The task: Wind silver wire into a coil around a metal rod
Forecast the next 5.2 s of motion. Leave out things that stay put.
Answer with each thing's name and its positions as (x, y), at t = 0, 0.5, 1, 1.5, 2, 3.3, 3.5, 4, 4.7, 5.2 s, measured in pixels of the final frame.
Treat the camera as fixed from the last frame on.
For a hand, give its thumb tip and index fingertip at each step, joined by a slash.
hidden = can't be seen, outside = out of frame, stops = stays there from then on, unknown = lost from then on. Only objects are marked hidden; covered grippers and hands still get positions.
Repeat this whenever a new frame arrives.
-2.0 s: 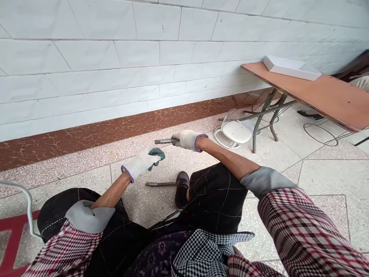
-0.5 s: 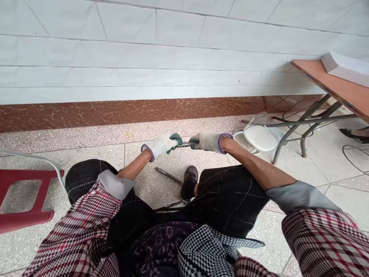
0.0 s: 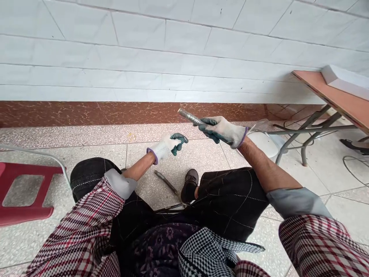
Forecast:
metal rod wound with silver wire: (192, 119) (189, 131) (187, 126) (188, 131) (189, 137) (183, 152) (191, 141) (191, 124) (184, 136) (183, 132)
left hand: (183, 141)/(186, 141) (186, 142)/(188, 140) (185, 143)/(189, 144) (181, 142)/(182, 141) (178, 140)/(179, 138) (181, 138)/(181, 136) (184, 150)/(185, 148) (184, 141)/(186, 140) (186, 136)/(185, 137) (187, 135)/(187, 135)
right hand: (197, 129)/(195, 129) (196, 138)/(193, 135) (196, 132)/(193, 130) unknown

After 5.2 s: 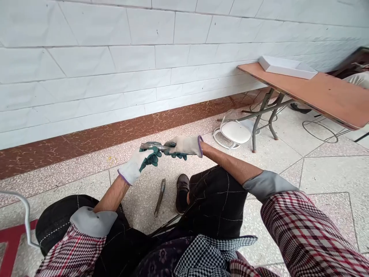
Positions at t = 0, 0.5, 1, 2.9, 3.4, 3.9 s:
metal rod wound with silver wire: (156, 147) (152, 141) (154, 140) (171, 128) (169, 148) (168, 167)
left hand: (159, 151)/(159, 150) (155, 153)/(151, 154) (157, 149)/(155, 148) (165, 162)/(166, 162) (161, 151)/(160, 150) (156, 158)/(157, 155)
right hand: (167, 155)/(167, 153) (162, 149)/(162, 154) (163, 148)/(165, 147) (176, 135)/(178, 135) unknown

